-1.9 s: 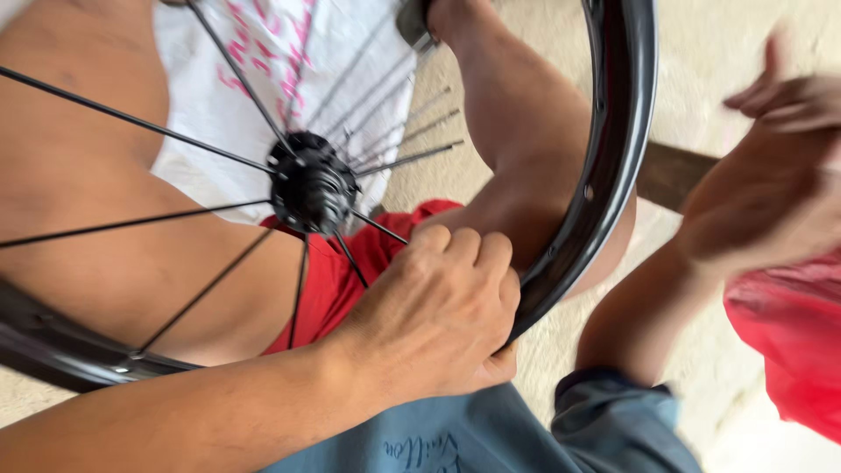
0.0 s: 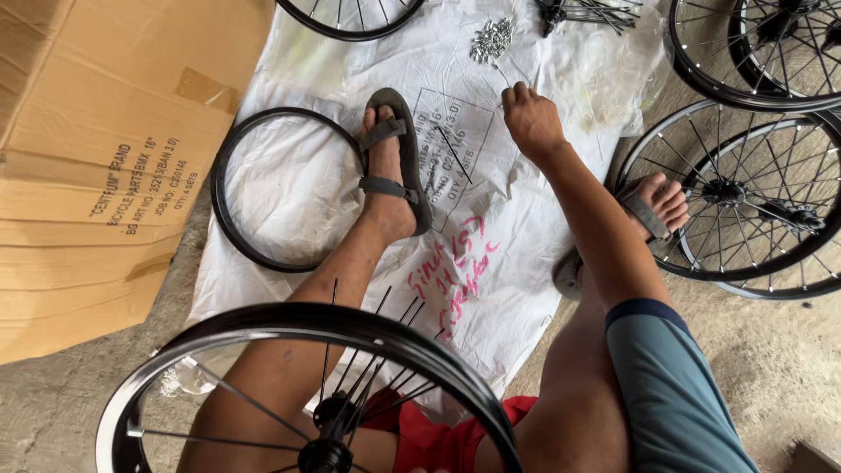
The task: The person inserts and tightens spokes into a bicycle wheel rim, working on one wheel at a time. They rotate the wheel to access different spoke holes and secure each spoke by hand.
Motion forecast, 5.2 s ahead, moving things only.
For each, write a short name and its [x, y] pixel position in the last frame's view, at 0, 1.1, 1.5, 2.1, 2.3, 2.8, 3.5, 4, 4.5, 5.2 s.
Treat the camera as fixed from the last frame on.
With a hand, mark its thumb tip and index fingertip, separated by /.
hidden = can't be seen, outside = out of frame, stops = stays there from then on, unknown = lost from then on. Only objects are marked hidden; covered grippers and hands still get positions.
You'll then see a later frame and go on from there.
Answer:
black spoked bicycle wheel: [328, 440] [445, 315] [464, 319] [464, 334] [458, 337] [453, 336] [451, 338] [454, 339] [455, 341] [438, 352]
left hand: [639, 131]/[542, 110] outside/[590, 467] outside/[608, 470] outside outside outside outside outside outside outside
right hand: [481, 80]/[485, 70] outside outside outside outside outside outside outside outside outside

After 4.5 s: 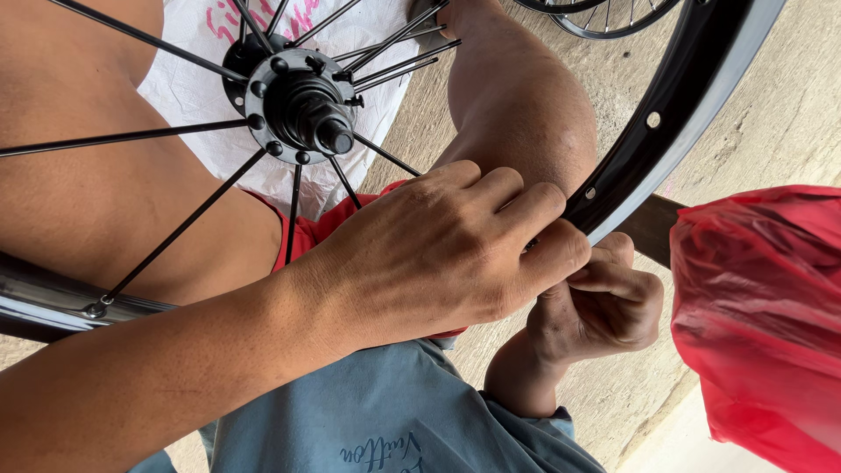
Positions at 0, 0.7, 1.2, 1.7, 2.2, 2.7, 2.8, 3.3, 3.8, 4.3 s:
black spoked bicycle wheel: [298, 105] [275, 110] [275, 118] [269, 117] [271, 112] [266, 115] [265, 114] [260, 115] [337, 91] [367, 78]
left hand: [536, 252]/[537, 237] [514, 254]/[513, 234] [518, 252]/[497, 242] [515, 248]/[495, 241] [508, 251]/[488, 240] [511, 248]/[498, 240] [505, 250]/[489, 244] [512, 247]/[509, 231] [530, 215]/[502, 207] [544, 182]/[547, 169]
right hand: [543, 262]/[586, 274] [518, 270]/[548, 249] [515, 268]/[545, 252] [518, 269]/[546, 249] [523, 270]/[547, 255] [518, 273]/[542, 255] [516, 271]/[544, 255] [513, 267]/[539, 250] [534, 228]/[566, 207] [540, 205]/[558, 183]

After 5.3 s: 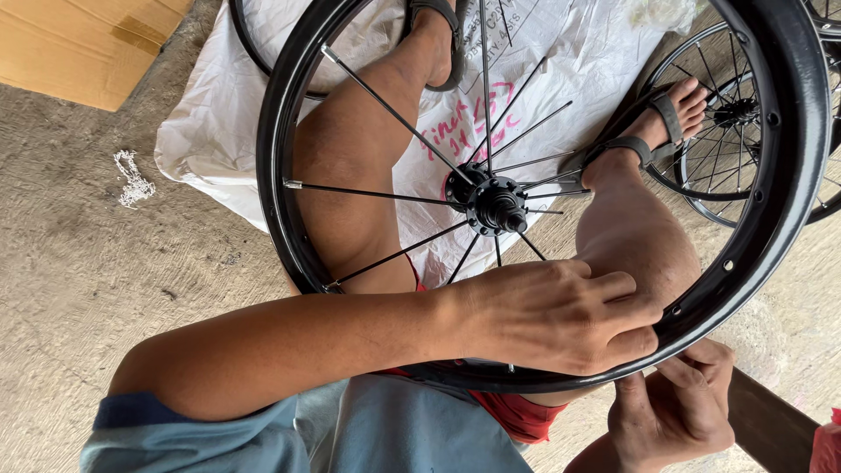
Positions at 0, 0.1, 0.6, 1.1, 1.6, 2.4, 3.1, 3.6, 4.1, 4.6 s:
black spoked bicycle wheel: [489, 201] [487, 201] [476, 211] [473, 224] [474, 228] [430, 221] [433, 227] [394, 242] [387, 223] [378, 201]
left hand: [613, 337]/[616, 317] [620, 343]/[611, 332] [595, 360]/[577, 347] [603, 368]/[580, 361] [582, 375]/[564, 364] [547, 272]/[578, 247] [624, 322]/[589, 290] [593, 380]/[558, 270] outside outside
right hand: [617, 361]/[654, 344] [616, 361]/[654, 344] [690, 203]/[707, 182] [450, 236]/[424, 205] [496, 227]/[497, 203] [576, 240]/[552, 237] [699, 325]/[686, 274] [589, 313]/[588, 288] [519, 15]/outside [523, 8]/[523, 3]

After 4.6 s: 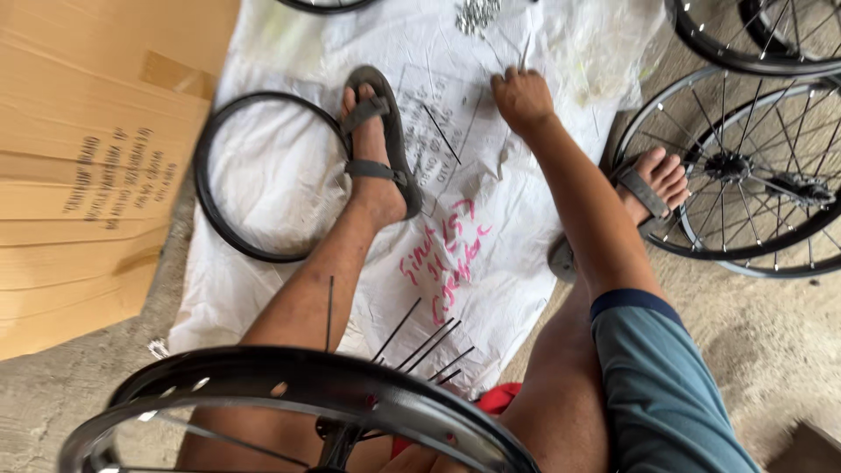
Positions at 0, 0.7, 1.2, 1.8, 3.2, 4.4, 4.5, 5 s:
black spoked bicycle wheel: [335, 447] [364, 402] [418, 374] [420, 371] [423, 373] stops
left hand: [561, 48]/outside outside/[540, 421] outside/[638, 438] outside/[658, 464] outside/[661, 460] outside/[681, 453] outside/[682, 465] outside
right hand: [484, 72]/[483, 66] [662, 391]/[660, 390] [715, 469]/[729, 443] [692, 430]/[708, 413] outside [731, 451]/[751, 457] [739, 467]/[757, 463] outside/[756, 470]

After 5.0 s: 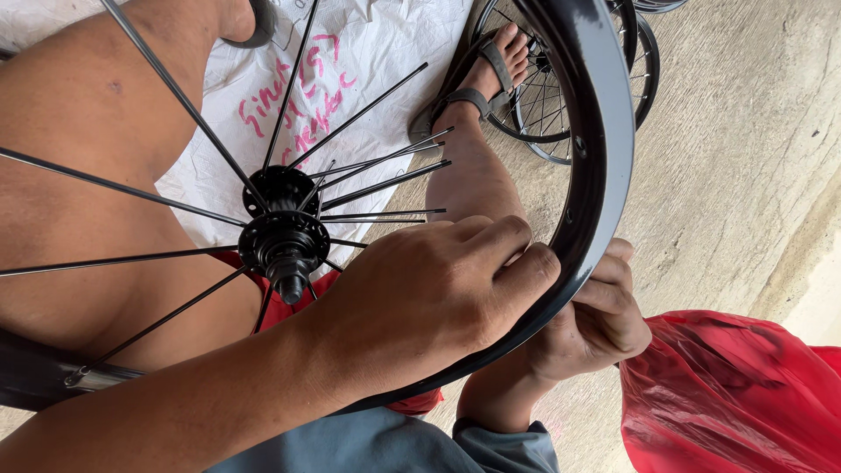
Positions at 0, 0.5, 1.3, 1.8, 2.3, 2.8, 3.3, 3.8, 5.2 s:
black spoked bicycle wheel: [284, 230] [265, 234] [259, 234] [253, 235] [253, 237] [252, 239] [250, 240] [257, 240] [269, 236]
left hand: [519, 294]/[529, 265] [500, 304]/[513, 274] [481, 299]/[508, 265] [475, 306]/[496, 266] [481, 303]/[498, 268] [483, 306]/[500, 273] [486, 308]/[503, 279] [500, 302]/[510, 276] [494, 296]/[502, 269]
right hand: [542, 285]/[555, 280] [524, 287]/[539, 272] [516, 282]/[526, 258] [509, 288]/[525, 261] [513, 289]/[533, 264] [512, 290]/[536, 263] [518, 306]/[539, 277] [523, 301]/[547, 271] [535, 291]/[553, 269]

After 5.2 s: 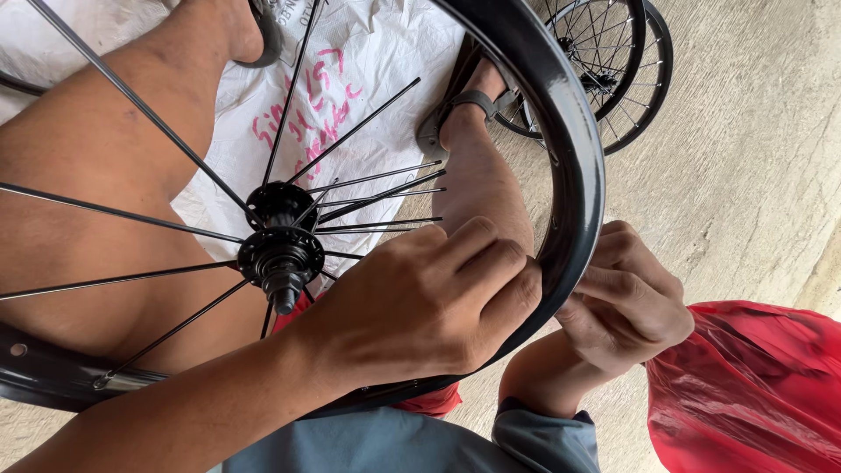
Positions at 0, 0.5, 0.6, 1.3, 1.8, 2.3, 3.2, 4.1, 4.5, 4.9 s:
black spoked bicycle wheel: [281, 246] [276, 245] [278, 244] [270, 244] [272, 246] [299, 258] [340, 212] [341, 231] [332, 229] [299, 228]
small silver spoke nipple: hidden hidden hidden hidden hidden hidden hidden [548, 252] [542, 251] [535, 269]
left hand: [504, 297]/[511, 269] [509, 298]/[520, 266] [508, 300]/[517, 267] [494, 297]/[512, 262] [501, 299]/[507, 261] [524, 296]/[528, 270] [526, 267]/[544, 209] [323, 100]/[332, 57] [327, 98]/[339, 48] [418, 201]/[396, 161]
right hand: [548, 290]/[566, 267] [543, 289]/[560, 262] [543, 289]/[559, 262] [537, 287]/[556, 258] [542, 289]/[563, 261] [575, 275]/[582, 252] [444, 174]/[424, 126] [380, 219]/[376, 167] [383, 188]/[375, 168] [466, 186]/[467, 160]

